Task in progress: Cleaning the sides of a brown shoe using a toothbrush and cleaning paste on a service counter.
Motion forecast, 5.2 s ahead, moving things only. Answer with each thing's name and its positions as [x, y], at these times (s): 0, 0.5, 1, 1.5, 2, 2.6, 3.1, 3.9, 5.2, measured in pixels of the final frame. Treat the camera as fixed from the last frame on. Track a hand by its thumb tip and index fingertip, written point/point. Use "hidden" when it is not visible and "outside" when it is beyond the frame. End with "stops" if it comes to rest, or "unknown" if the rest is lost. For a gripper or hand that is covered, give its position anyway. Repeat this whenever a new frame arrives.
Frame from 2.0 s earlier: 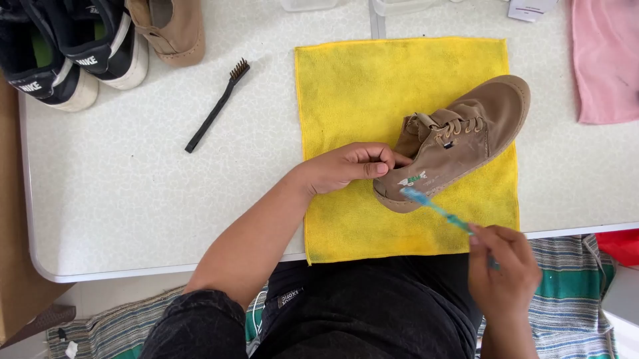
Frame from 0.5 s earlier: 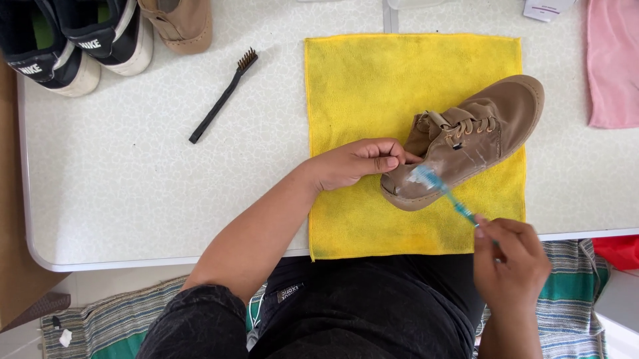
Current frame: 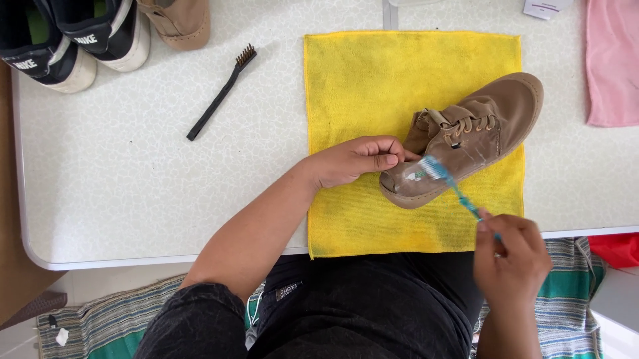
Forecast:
teal toothbrush: [465, 201] [482, 201] [495, 205] [513, 206] [458, 219] [487, 195] [506, 199] [521, 126] outside
brown lace-up shoe: [463, 140] [463, 141] [464, 142] [465, 144] [465, 144] [465, 143] [464, 143] [462, 156] [443, 160]
left hand: [398, 161]/[400, 169] [397, 163]/[399, 172] [398, 165]/[399, 175] [399, 166]/[402, 175] [399, 165]/[401, 174] [399, 165]/[403, 173] [400, 165]/[402, 174] [394, 186]/[409, 176] [397, 160]/[408, 159]
right hand: [484, 222]/[484, 213] [502, 220]/[502, 210] [514, 228]/[516, 217] [530, 230]/[533, 219] [479, 240]/[477, 231] [507, 218]/[507, 207] [524, 224]/[528, 210] [538, 155]/[544, 137] outside

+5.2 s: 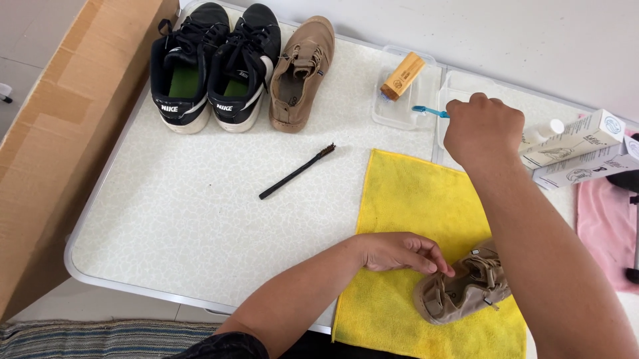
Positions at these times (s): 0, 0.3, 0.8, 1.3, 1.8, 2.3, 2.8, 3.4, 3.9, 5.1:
teal toothbrush: [443, 115] [464, 141] [525, 318] [478, 342] [499, 333] [511, 336] [505, 340] outside [515, 340] [507, 332]
brown lace-up shoe: [473, 282] [477, 284] [491, 286] [493, 282] [492, 282] [494, 281] [498, 284] [506, 285] [495, 285] [492, 283]
left hand: [433, 270]/[442, 272] [432, 274]/[444, 275] [456, 338]/[457, 301] [439, 290]/[437, 293] [435, 292]/[435, 292] [436, 291]/[436, 291] [457, 301]/[453, 298] [501, 303]/[479, 306] [499, 274]/[494, 294] [496, 271]/[493, 291]
right hand: [474, 134]/[459, 129] [493, 162]/[478, 146] [542, 348]/[535, 330] outside/[487, 354] outside/[508, 347] outside/[520, 349] outside/[514, 352] outside outside/[524, 353] [521, 357]/[518, 343]

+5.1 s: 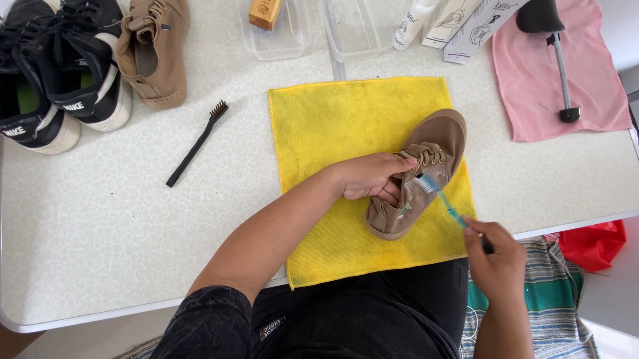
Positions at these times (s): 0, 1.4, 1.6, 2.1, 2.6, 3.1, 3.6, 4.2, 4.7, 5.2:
teal toothbrush: [453, 213] [441, 241] [452, 230] [448, 232] [446, 237] [437, 243] [438, 229] [442, 231] [444, 230] [434, 236]
left hand: [417, 162]/[425, 182] [418, 167]/[425, 183] [407, 200]/[424, 182] [384, 211]/[420, 184] [382, 209]/[422, 180] [383, 212]/[421, 180] [380, 201]/[421, 178] [392, 212]/[422, 185] [396, 209]/[422, 186] [401, 209]/[422, 185]
right hand: [469, 231]/[466, 219] [460, 256]/[451, 246] [470, 246]/[464, 234] [467, 247]/[461, 235] [466, 255]/[460, 238] [457, 259]/[449, 245] [456, 244]/[452, 233] [460, 246]/[455, 236] [460, 247]/[459, 235] [448, 248]/[448, 242]

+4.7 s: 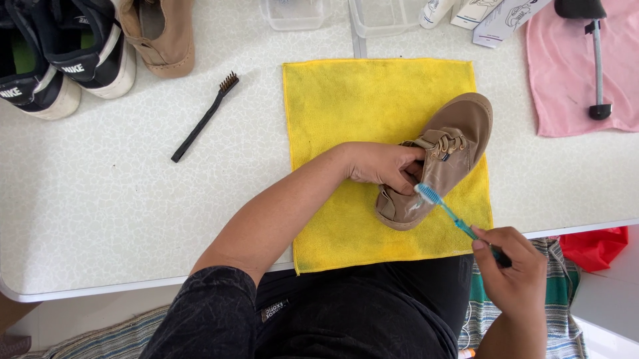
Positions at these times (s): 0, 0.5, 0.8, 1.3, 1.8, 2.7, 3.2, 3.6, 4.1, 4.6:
teal toothbrush: [460, 223] [449, 229] [453, 230] [457, 225] [480, 218] outside outside outside outside outside
brown lace-up shoe: [436, 162] [436, 162] [437, 162] [437, 163] [436, 164] [441, 165] [442, 161] [451, 160] [447, 157] [443, 159]
left hand: [412, 199]/[440, 176] [417, 199]/[440, 176] [418, 198]/[438, 180] [419, 199]/[441, 178] [417, 184]/[439, 173] [428, 182]/[444, 178] [431, 184]/[447, 182] [437, 185]/[455, 181] [433, 184]/[449, 183] [432, 182]/[448, 182]
right hand: [475, 242]/[475, 230] [463, 243]/[463, 236] [468, 246]/[468, 239] [477, 242]/[476, 231] [494, 243]/[492, 223] outside outside outside outside outside

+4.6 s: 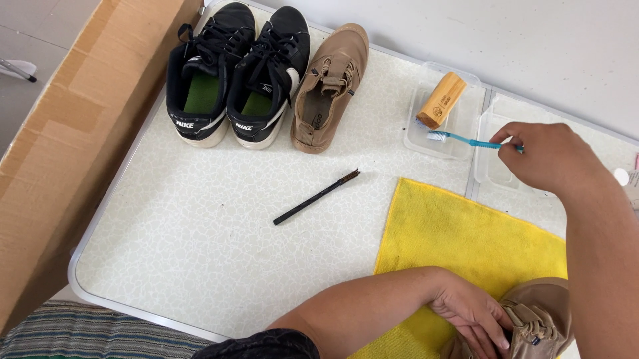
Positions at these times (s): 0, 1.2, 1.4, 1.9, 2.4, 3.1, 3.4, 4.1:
teal toothbrush: [476, 143] [487, 164] [542, 238] outside outside outside outside outside
left hand: [503, 348]/[519, 355] [500, 346]/[510, 352] [498, 338]/[507, 342] [489, 324]/[504, 331] [489, 325]/[507, 327] [484, 327]/[503, 332] [481, 326]/[506, 332] [474, 324]/[505, 328]
right hand: [510, 147]/[494, 148] [528, 174]/[507, 175] [584, 258]/[565, 251] outside outside outside outside outside

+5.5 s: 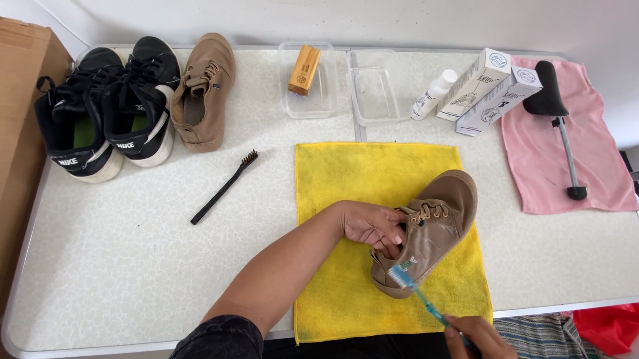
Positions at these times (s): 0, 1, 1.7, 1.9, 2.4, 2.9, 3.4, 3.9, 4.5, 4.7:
teal toothbrush: [431, 309] [448, 298] [438, 303] [434, 308] [443, 299] [444, 296] [448, 304] [451, 296] [440, 300] [443, 298]
right hand: [449, 324]/[443, 318] [460, 315]/[460, 307] [453, 324]/[452, 313] [448, 328]/[446, 318] [458, 319]/[456, 309] [458, 317]/[459, 307] [463, 323]/[460, 310] [464, 318]/[462, 303] [458, 319]/[453, 306] [459, 318]/[456, 307]

